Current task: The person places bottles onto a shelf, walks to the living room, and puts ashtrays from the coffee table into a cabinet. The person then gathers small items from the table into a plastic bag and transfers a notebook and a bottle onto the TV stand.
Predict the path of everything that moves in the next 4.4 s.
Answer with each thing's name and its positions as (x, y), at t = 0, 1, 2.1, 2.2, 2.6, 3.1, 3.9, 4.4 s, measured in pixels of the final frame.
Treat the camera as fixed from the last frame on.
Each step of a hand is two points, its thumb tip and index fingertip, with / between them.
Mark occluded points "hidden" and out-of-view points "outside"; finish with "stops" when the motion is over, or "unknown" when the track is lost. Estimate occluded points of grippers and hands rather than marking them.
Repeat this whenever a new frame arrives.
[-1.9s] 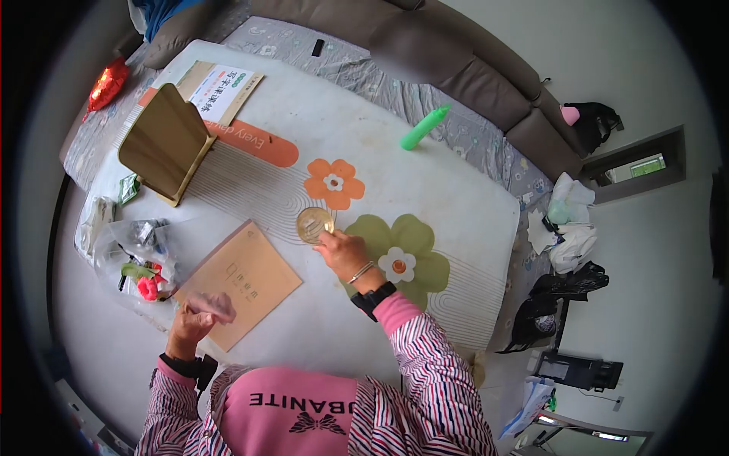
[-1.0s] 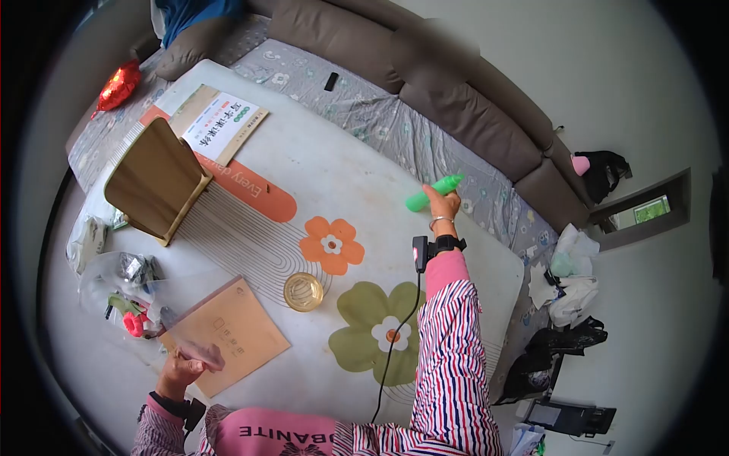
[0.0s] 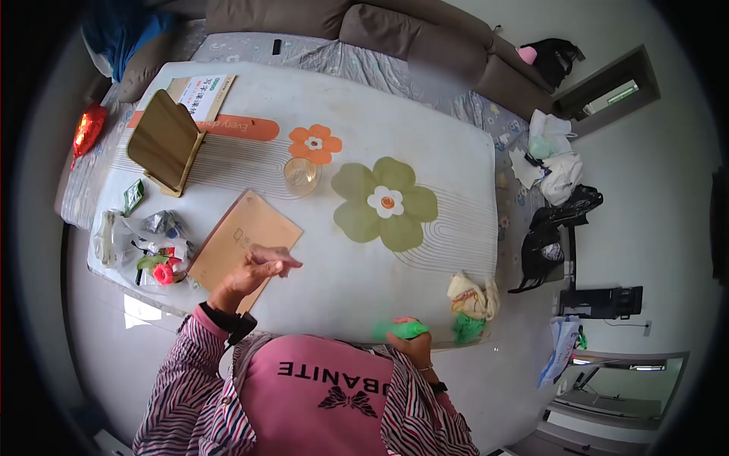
green plastic bottle: (401, 331) (447, 391) (385, 419) (381, 421) (387, 445) outside outside outside
brown paper notebook: (244, 245) (244, 245) (251, 248) (251, 250) (254, 264) (375, 395) outside outside
left hand: (283, 262)/(297, 262) (317, 301)/(322, 296) (231, 233)/(220, 211) (232, 236)/(220, 213) (231, 237)/(233, 234) (322, 372)/(333, 364) outside outside
right hand: (391, 330)/(400, 317) (440, 381)/(454, 366) (382, 410)/(403, 403) (377, 412)/(399, 406) (372, 428)/(394, 425) outside outside outside

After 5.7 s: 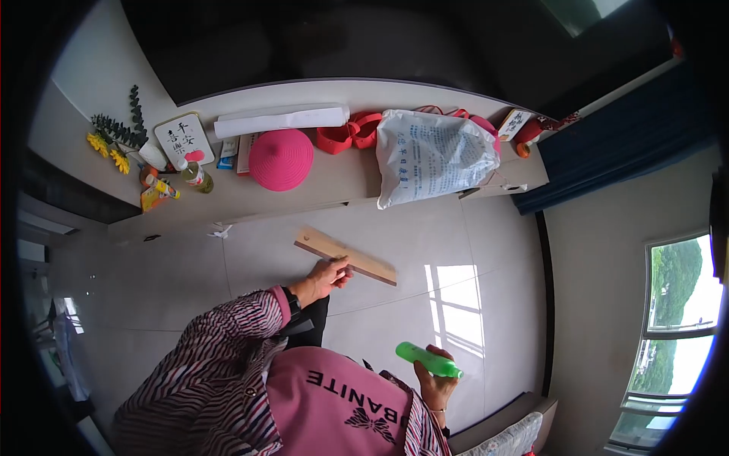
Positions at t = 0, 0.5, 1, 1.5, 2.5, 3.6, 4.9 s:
green plastic bottle: (428, 360) (464, 310) (483, 266) (495, 285) (394, 195) (230, 165) (224, 164)
brown paper notebook: (346, 256) (358, 202) (346, 192) (342, 185) (334, 178) stops
small pink bottle: hidden hidden hidden hidden (328, 235) (215, 250) (237, 240)
left hand: (346, 255)/(346, 264) (353, 222)/(355, 229) (346, 221)/(347, 226) (345, 202)/(346, 207) (333, 246)/(337, 242) (221, 250)/(222, 243) (244, 242)/(246, 242)
right hand: (416, 360)/(432, 347) (454, 315)/(469, 302) (475, 274)/(484, 259) (488, 290)/(497, 277) (391, 209)/(392, 186) (225, 171)/(228, 161) (247, 241)/(249, 244)

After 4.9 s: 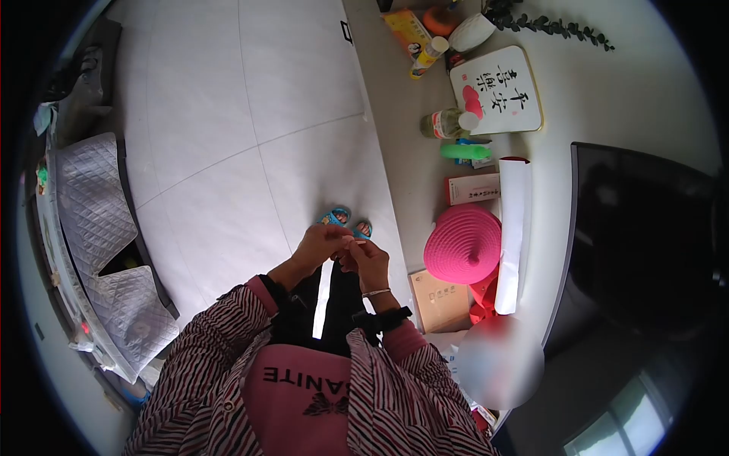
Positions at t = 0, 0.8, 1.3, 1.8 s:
small pink bottle: (350, 241) (433, 190) hidden hidden
left hand: (348, 239)/(350, 232) (231, 287)/(227, 271) (140, 316)/(149, 317) (121, 334)/(127, 330)
right hand: (351, 239)/(347, 237) (357, 253)/(357, 255) (91, 379)/(62, 314) unknown

